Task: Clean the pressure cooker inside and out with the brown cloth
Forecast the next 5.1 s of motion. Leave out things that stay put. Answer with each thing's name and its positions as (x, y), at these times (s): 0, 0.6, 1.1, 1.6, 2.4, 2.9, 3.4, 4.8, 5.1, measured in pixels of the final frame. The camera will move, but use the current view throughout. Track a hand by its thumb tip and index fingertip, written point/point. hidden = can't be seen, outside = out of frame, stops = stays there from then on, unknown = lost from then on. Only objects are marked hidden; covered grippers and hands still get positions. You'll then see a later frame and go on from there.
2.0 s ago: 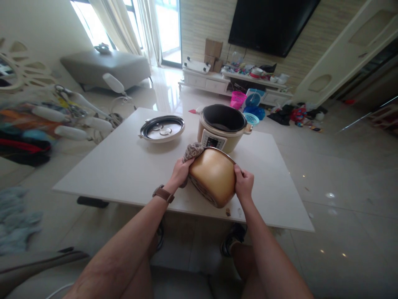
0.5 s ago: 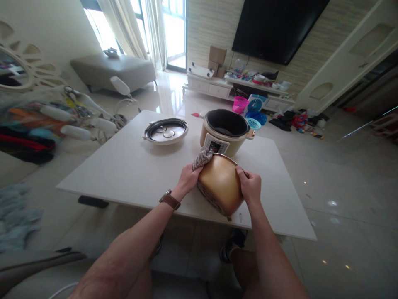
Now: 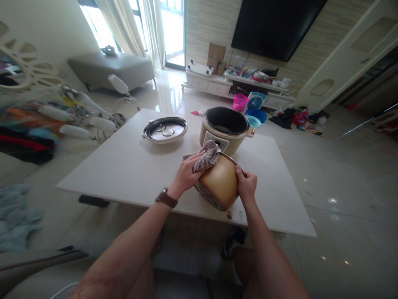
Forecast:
brown patterned cloth: (205, 157) (196, 155) (201, 158) (204, 158) (203, 161) (190, 160) (200, 158) (193, 160) (194, 156)
left hand: (205, 168)/(208, 157) (197, 160)/(199, 161) (205, 171)/(208, 158) (206, 170)/(209, 156) (207, 174)/(212, 160) (195, 159)/(198, 161) (204, 171)/(208, 157) (199, 160)/(201, 160) (197, 159)/(200, 158)
right hand: (236, 166)/(242, 181) (238, 168)/(243, 181) (236, 166)/(236, 174) (238, 166)/(241, 180) (240, 167)/(242, 182) (240, 167)/(242, 182) (237, 168)/(239, 181) (242, 168)/(246, 182) (241, 166)/(243, 181)

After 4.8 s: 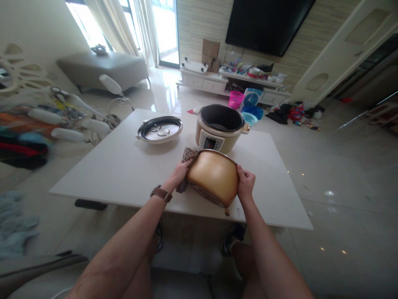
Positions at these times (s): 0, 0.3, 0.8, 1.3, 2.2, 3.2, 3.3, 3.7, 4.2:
brown patterned cloth: (188, 159) (190, 155) (195, 153) (196, 155) (192, 158) (197, 156) (200, 157) (197, 155) (185, 159)
left hand: (194, 158)/(197, 158) (193, 158)/(196, 157) (197, 163)/(198, 154) (197, 165)/(200, 154) (195, 159)/(199, 161) (198, 170)/(202, 153) (200, 172)/(205, 155) (198, 164)/(201, 154) (190, 156)/(194, 159)
right hand: (237, 165)/(242, 179) (236, 164)/(240, 179) (234, 164)/(238, 179) (234, 164)/(237, 179) (229, 160)/(240, 175) (233, 164)/(234, 175) (234, 163)/(237, 176) (235, 165)/(238, 180) (235, 168)/(241, 181)

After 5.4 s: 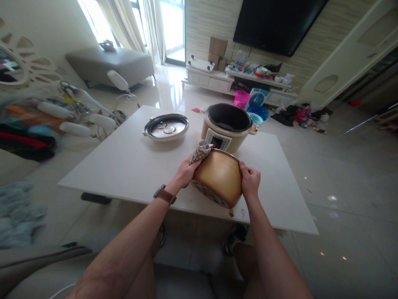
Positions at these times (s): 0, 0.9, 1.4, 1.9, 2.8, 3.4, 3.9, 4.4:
right hand: (240, 161)/(245, 176) (243, 162)/(248, 178) (245, 164)/(249, 179) (245, 165)/(247, 180) (243, 163)/(249, 179) (250, 168)/(252, 183) (246, 165)/(248, 178) (246, 165)/(251, 180)

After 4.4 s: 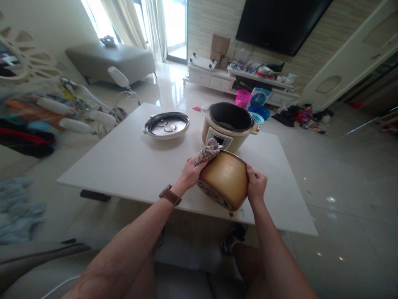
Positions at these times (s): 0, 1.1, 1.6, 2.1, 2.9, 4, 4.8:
brown patterned cloth: (208, 152) (208, 152) (208, 151) (209, 152) (208, 151) (208, 151) (199, 156)

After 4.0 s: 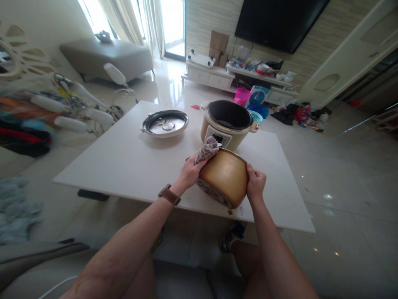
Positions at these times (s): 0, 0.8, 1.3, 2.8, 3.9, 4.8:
brown patterned cloth: (207, 149) (197, 155) (199, 155) (199, 155) (204, 150) (206, 152)
left hand: (207, 158)/(210, 150) (203, 154)/(205, 155) (203, 155)/(206, 156) (204, 155)/(206, 158) (206, 158)/(208, 151) (208, 158)/(209, 153)

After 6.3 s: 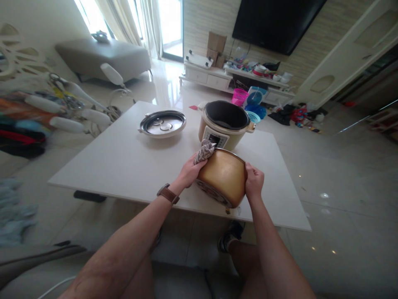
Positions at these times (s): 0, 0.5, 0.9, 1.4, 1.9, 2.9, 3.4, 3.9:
brown patterned cloth: (204, 152) (204, 152) (197, 155) (205, 149) (207, 150) (207, 149) (195, 157) (203, 150)

